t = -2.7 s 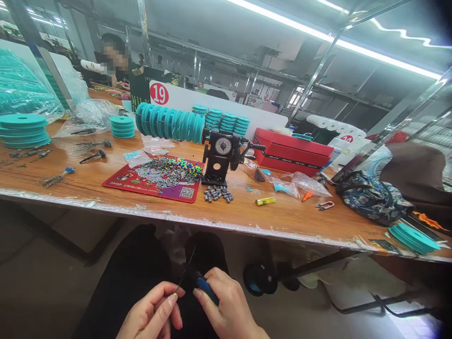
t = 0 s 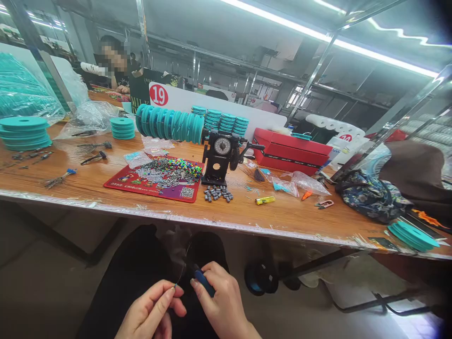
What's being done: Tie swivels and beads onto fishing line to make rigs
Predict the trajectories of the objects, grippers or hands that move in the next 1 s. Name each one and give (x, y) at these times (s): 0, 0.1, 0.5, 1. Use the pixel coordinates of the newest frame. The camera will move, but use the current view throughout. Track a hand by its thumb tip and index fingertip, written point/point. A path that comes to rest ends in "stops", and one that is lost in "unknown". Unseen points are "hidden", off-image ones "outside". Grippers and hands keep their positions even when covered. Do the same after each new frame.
right hand: (198, 281)/(198, 288) (198, 281)/(198, 289) (195, 284)/(196, 298) (196, 283)/(197, 294)

